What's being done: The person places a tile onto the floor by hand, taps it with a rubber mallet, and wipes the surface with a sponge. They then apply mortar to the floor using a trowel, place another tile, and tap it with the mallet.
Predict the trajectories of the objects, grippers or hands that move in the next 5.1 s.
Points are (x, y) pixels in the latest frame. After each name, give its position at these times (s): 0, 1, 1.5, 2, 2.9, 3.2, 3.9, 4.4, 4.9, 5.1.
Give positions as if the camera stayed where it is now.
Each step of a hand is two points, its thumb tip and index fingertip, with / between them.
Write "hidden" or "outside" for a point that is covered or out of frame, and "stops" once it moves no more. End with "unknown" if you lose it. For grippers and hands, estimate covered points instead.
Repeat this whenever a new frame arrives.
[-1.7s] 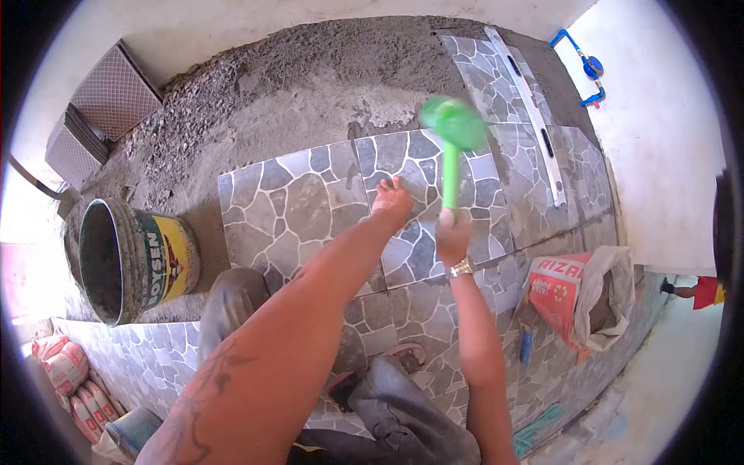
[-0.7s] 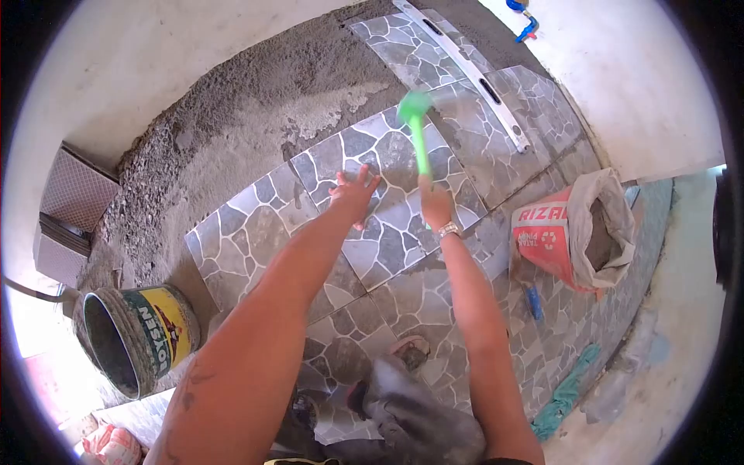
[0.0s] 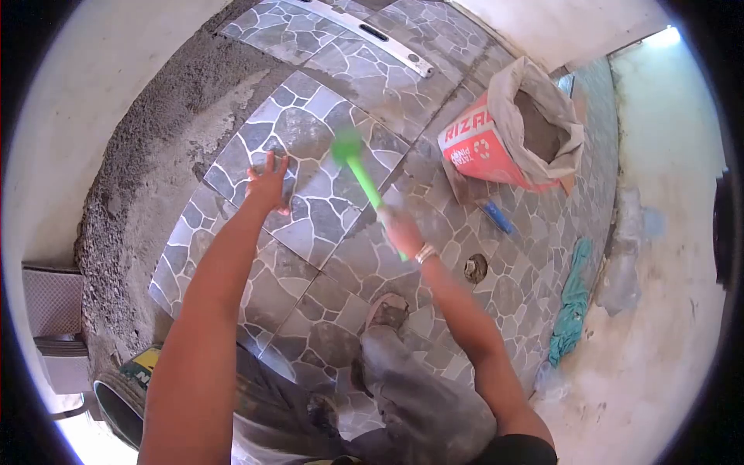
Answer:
green rubber mallet: (355, 164) (361, 169) (332, 193) (356, 228) (333, 206) (342, 215) (386, 127) (329, 94) (300, 123) (273, 77)
left hand: (284, 215)/(287, 158) (293, 210)/(287, 158) (285, 212)/(287, 159) (284, 214)/(286, 160) (284, 211)/(284, 156) (284, 212)/(285, 157) (283, 213)/(295, 155) (284, 214)/(292, 156) (287, 212)/(278, 163) (288, 212)/(263, 177)
right hand: (378, 215)/(383, 226) (379, 233)/(386, 243) (361, 260)/(370, 264) (359, 273)/(369, 272) (365, 250)/(374, 254) (360, 261)/(370, 264) (392, 193)/(392, 212) (343, 149)/(348, 159) (331, 155)/(343, 167) (302, 145)/(307, 161)

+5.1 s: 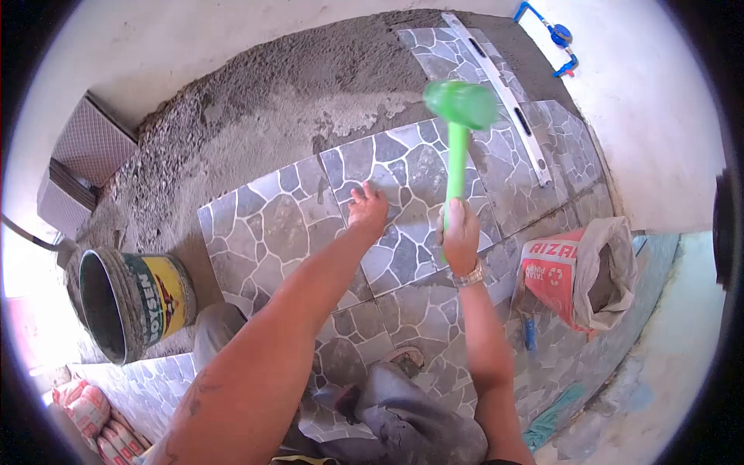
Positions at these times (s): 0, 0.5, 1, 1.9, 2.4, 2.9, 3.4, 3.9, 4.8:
green rubber mallet: (459, 128) (456, 194) (427, 204) (433, 220) (491, 195) (452, 241) (412, 236) (411, 247) (414, 243)
left hand: (377, 233)/(375, 190) (374, 224)/(376, 191) (375, 228)/(375, 189) (365, 234)/(354, 185) (364, 233)/(356, 184) (364, 235)/(367, 188) unknown
right hand: (452, 203)/(441, 214) (435, 246)/(438, 255) (431, 254)/(430, 270) (419, 279)/(418, 292) (451, 271)/(438, 289) (430, 291)/(425, 302) (422, 285)/(424, 293) (418, 295)/(422, 309) (420, 291)/(423, 299)

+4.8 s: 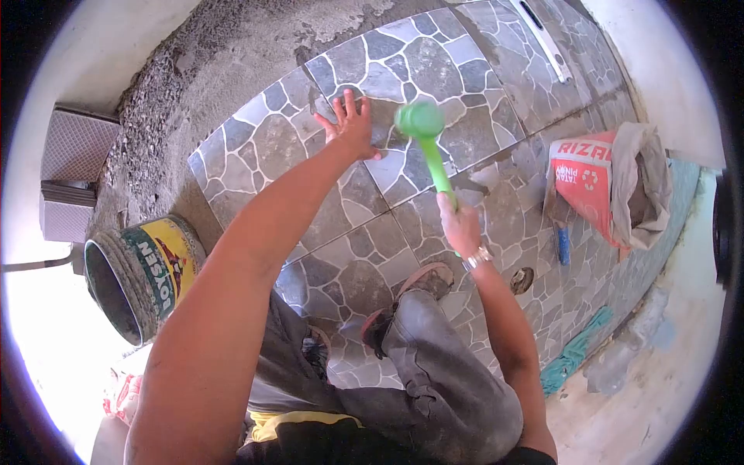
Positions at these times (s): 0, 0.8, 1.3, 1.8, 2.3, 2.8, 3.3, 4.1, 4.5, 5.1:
green rubber mallet: (427, 139) (433, 136) (438, 141) (434, 146) (424, 135) (438, 89) (474, 50) (456, 71) (461, 50) (438, 79)
left hand: (379, 156)/(363, 98) (377, 158)/(365, 100) (394, 206)/(398, 150) (374, 138)/(380, 84) (365, 131)/(381, 77) stops
right hand: (440, 195)/(445, 205) (446, 192)/(448, 213) (450, 190)/(453, 212) (447, 198)/(450, 219) (440, 188)/(441, 200) (451, 148)/(448, 168) (468, 123)/(459, 142) (451, 130)/(445, 140) (456, 114)/(457, 131) (457, 130)/(453, 156)

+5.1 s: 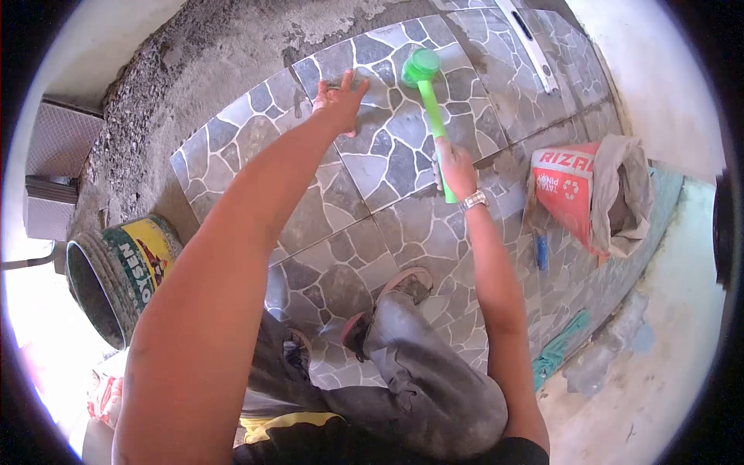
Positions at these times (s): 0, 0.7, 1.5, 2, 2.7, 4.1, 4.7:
green rubber mallet: (425, 87) (371, 58) (399, 114) (413, 103) (420, 82) (400, 43) (450, 75)
left hand: (349, 135)/(365, 81) (347, 137)/(326, 104) (351, 154)/(329, 102) (352, 158)/(338, 105) (353, 159)/(360, 99) (351, 158)/(350, 96) (353, 157)/(352, 94)
right hand: (441, 138)/(435, 163) (392, 138)/(398, 151) (433, 173)/(436, 187) (446, 168)/(444, 180) (434, 131)/(437, 140) (421, 109)/(427, 125) (453, 142)/(455, 152)

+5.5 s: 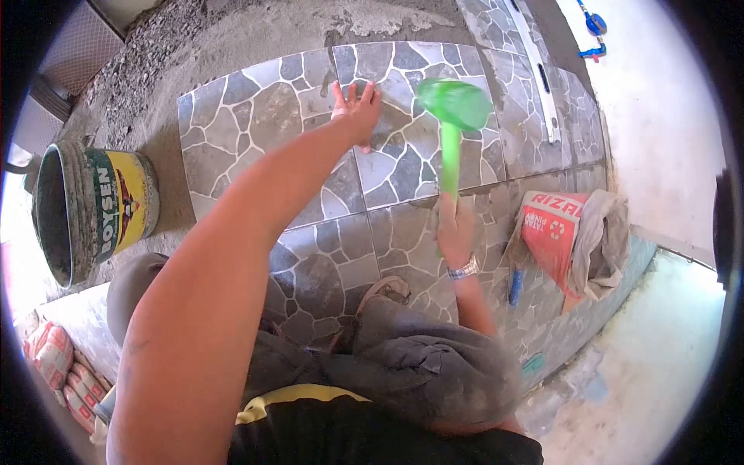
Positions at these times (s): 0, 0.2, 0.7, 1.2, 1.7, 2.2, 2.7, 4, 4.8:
green rubber mallet: (451, 126) (418, 156) (445, 185) (453, 265) (476, 298) (475, 285) (473, 292) stops
blue sponge: hidden hidden hidden hidden hidden hidden hidden (502, 182) (494, 83)
left hand: (364, 150)/(378, 91) (363, 152)/(377, 93) (321, 126)/(349, 72) (69, 190)/(72, 195) (102, 177)/(103, 183) (100, 180)/(100, 185) (83, 209)/(81, 212) (492, 177)/(503, 183) (479, 76)/(486, 83)
right hand: (441, 197)/(437, 213) (423, 212)/(429, 220) (438, 237)/(438, 245) (444, 297)/(454, 294) (454, 331)/(464, 333) (461, 313)/(469, 315) (511, 295)/(523, 294) (518, 287)/(516, 288) (519, 290)/(514, 289)

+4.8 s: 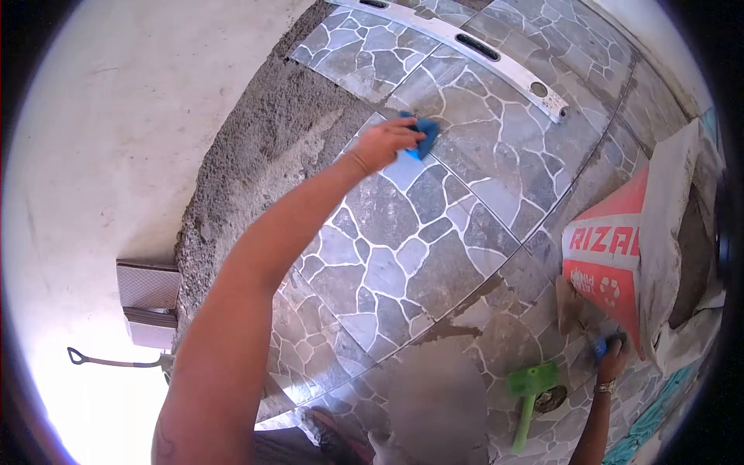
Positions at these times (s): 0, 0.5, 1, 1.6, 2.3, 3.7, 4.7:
blue sponge: (420, 135) (357, 76) (527, 262) (386, 375) (375, 368) (394, 299) (299, 201)
left hand: (398, 148)/(411, 146) (341, 77)/(356, 66) (521, 255)/(522, 247) (378, 372)/(379, 368) (368, 375)/(372, 358) (392, 311)/(376, 295) (305, 217)/(295, 205)
right hand: (617, 340)/(615, 335) (616, 340)/(612, 336) (618, 337)/(614, 334) (623, 326)/(622, 323) (620, 331)/(621, 327) (621, 327)/(623, 321) (621, 334)/(621, 333)

